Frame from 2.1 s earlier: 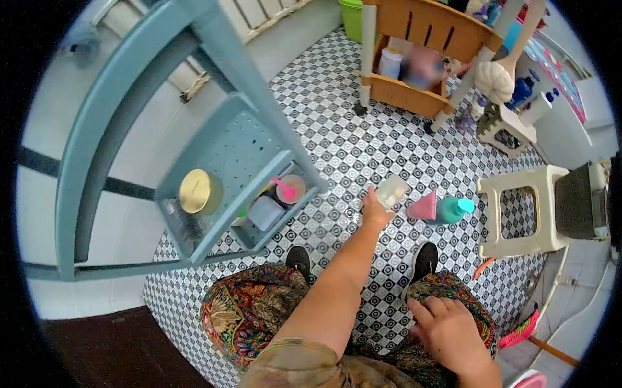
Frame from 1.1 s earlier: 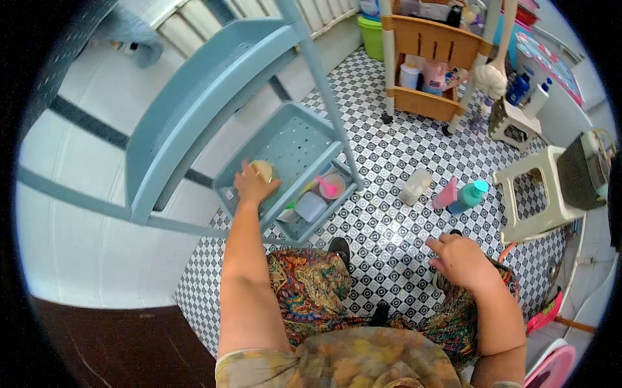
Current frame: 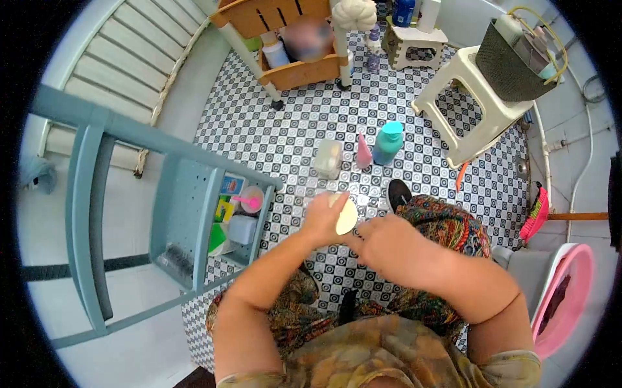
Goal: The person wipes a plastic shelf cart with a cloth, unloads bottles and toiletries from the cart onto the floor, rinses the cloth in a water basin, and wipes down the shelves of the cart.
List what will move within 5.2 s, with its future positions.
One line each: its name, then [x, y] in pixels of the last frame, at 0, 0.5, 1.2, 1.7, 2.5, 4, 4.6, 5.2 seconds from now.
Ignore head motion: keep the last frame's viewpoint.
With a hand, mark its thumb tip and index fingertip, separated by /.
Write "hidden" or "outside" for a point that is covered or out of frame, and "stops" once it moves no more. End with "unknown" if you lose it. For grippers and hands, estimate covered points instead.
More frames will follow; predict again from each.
round jar with gold lid: [344, 215] [362, 192] [356, 195] stops
clear plastic bag with dark item: [178, 262] [178, 262] [178, 262] [172, 255] [163, 242] [247, 199] [325, 176] [346, 174]
left hand: [345, 233]/[347, 193] [364, 205]/[364, 176] [278, 228]/[270, 228] [184, 267]/[181, 264] [157, 260]/[156, 261] [211, 206]/[214, 208] [319, 187]/[317, 189] [342, 196]/[336, 196]
right hand: [367, 260]/[357, 241] [387, 251]/[375, 234] [357, 258]/[351, 240] [347, 256]/[334, 239] [347, 257]/[333, 239] [358, 258]/[356, 243] [366, 263]/[355, 252] [362, 252]/[357, 236]

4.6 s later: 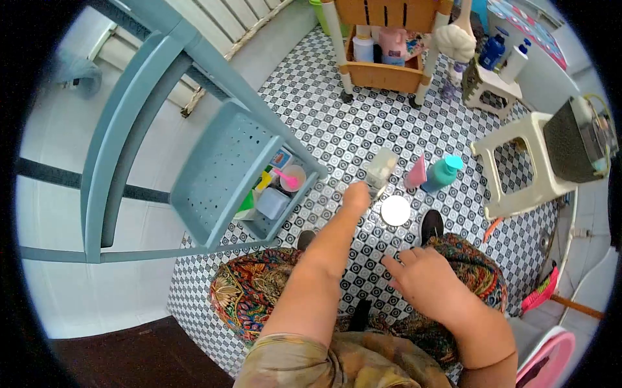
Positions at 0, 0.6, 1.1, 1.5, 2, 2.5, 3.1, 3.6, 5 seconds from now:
clear plastic bag with dark item: [374, 182] [395, 188] [394, 196] stops
left hand: [366, 191]/[363, 192] [383, 208]/[379, 205] [343, 209]/[337, 208] [378, 218]/[375, 214] [389, 239]/[388, 237] [379, 230]/[378, 231] [523, 343]/[523, 339] [508, 365]/[509, 359] unknown
right hand: [402, 281]/[396, 267] [399, 269]/[399, 252] [506, 243]/[513, 223] [530, 373]/[538, 369] [525, 378]/[529, 375] unknown

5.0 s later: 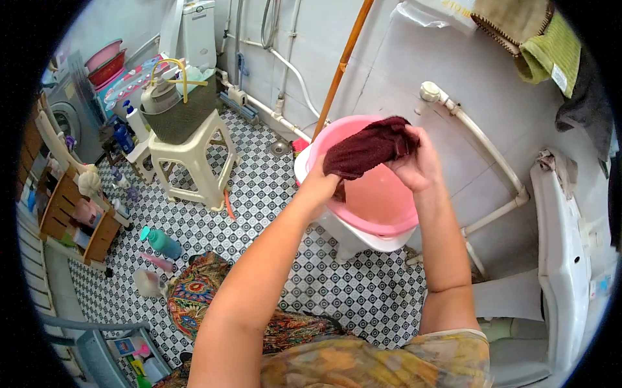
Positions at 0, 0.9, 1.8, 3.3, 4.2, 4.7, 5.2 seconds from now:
dark maroon cloth: [367, 148] [350, 188] [352, 171] [369, 140] [368, 187] stops
left hand: [346, 172]/[344, 150] [346, 162]/[344, 161] [345, 163]/[359, 161] [353, 168]/[341, 143] [377, 189]/[370, 172] [385, 202]/[360, 168] [377, 212]/[362, 186]
right hand: [407, 126]/[389, 121] [384, 153]/[367, 153] [356, 147]/[356, 152] [399, 118]/[384, 120] [397, 160]/[384, 158] [386, 160]/[376, 161] [383, 154]/[381, 159]

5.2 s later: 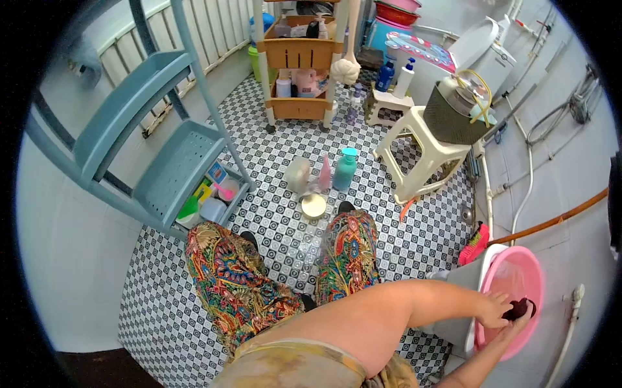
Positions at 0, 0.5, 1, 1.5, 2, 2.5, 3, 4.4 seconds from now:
dark maroon cloth: [519, 309] [524, 255] [433, 158] [197, 152] [174, 174] [165, 185] [206, 143] [212, 142]
left hand: [504, 326]/[509, 304] [515, 238]/[506, 232] [421, 130]/[436, 142] [185, 154]/[181, 148] [188, 191]/[188, 186] [189, 209]/[181, 198] [182, 208]/[182, 196] [182, 206]/[181, 195]
right hand: [529, 300]/[524, 301] [543, 246]/[533, 241] [422, 164]/[432, 137] [202, 146]/[201, 138] [184, 154]/[176, 141] [161, 205]/[149, 204] [184, 150]/[185, 144] [186, 142]/[189, 140]

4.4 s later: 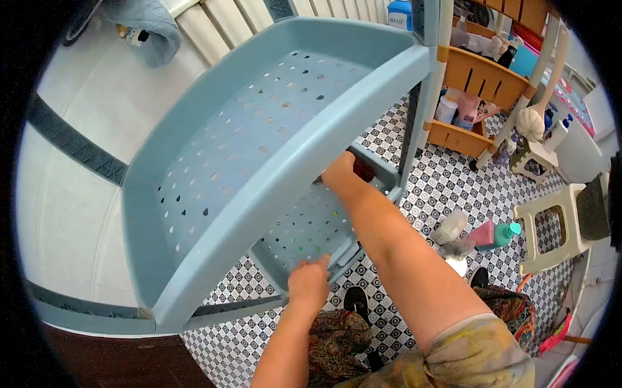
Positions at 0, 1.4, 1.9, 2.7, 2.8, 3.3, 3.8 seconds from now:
dark maroon cloth: [362, 169] [325, 187] [337, 195] [324, 214] [327, 212] [324, 206] [319, 202]
right hand: [324, 161]/[326, 157] [333, 202]/[333, 191] [351, 196]/[344, 192] [355, 201]/[350, 190] [360, 203]/[363, 194] [347, 190]/[344, 172] [335, 177]/[340, 167]

